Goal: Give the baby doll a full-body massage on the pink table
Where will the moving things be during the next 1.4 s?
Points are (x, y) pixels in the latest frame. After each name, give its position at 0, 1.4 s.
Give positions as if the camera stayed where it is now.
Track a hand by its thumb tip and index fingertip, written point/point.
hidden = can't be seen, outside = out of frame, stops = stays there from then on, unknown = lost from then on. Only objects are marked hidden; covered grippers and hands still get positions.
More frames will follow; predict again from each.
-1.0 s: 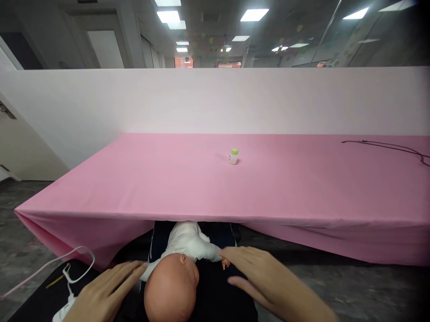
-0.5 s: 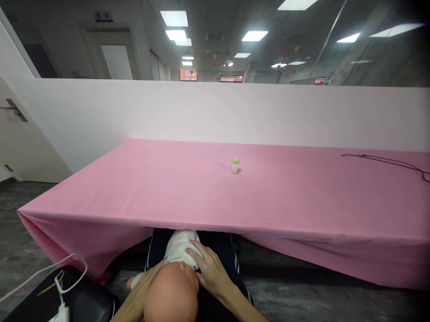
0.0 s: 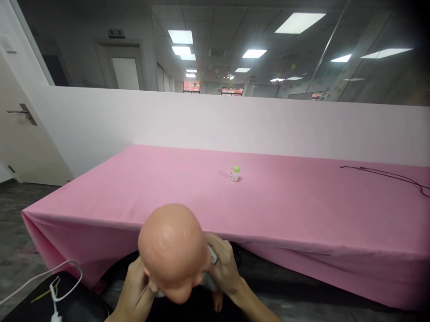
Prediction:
baby doll in white outfit: (179, 277) (197, 192)
right hand: (199, 253)/(197, 252) (204, 171)/(207, 179)

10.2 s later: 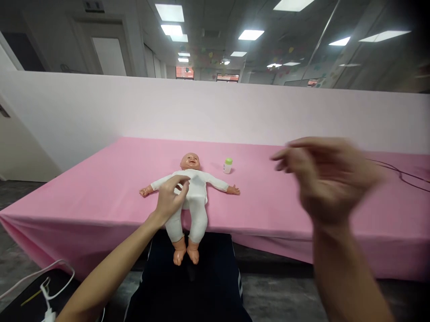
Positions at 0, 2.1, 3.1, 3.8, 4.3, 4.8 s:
left hand: (185, 184)/(190, 183) (189, 129)/(206, 132) unknown
right hand: (263, 155)/(260, 152) (196, 144)/(201, 130) (194, 144)/(198, 125) (197, 153)/(194, 155) unknown

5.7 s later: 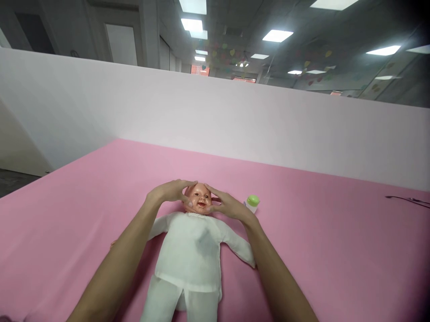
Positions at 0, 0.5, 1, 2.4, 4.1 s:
baby doll in white outfit: (190, 258) (190, 258) (190, 258) (190, 263) (192, 268)
left hand: (194, 203)/(199, 188) (200, 200)/(192, 196) (195, 200)/(191, 197) (124, 250)/(128, 238) (176, 257)/(190, 249)
right hand: (204, 207)/(201, 183) (204, 202)/(200, 184) (207, 197)/(201, 187) (268, 272)/(267, 271) (214, 272)/(201, 266)

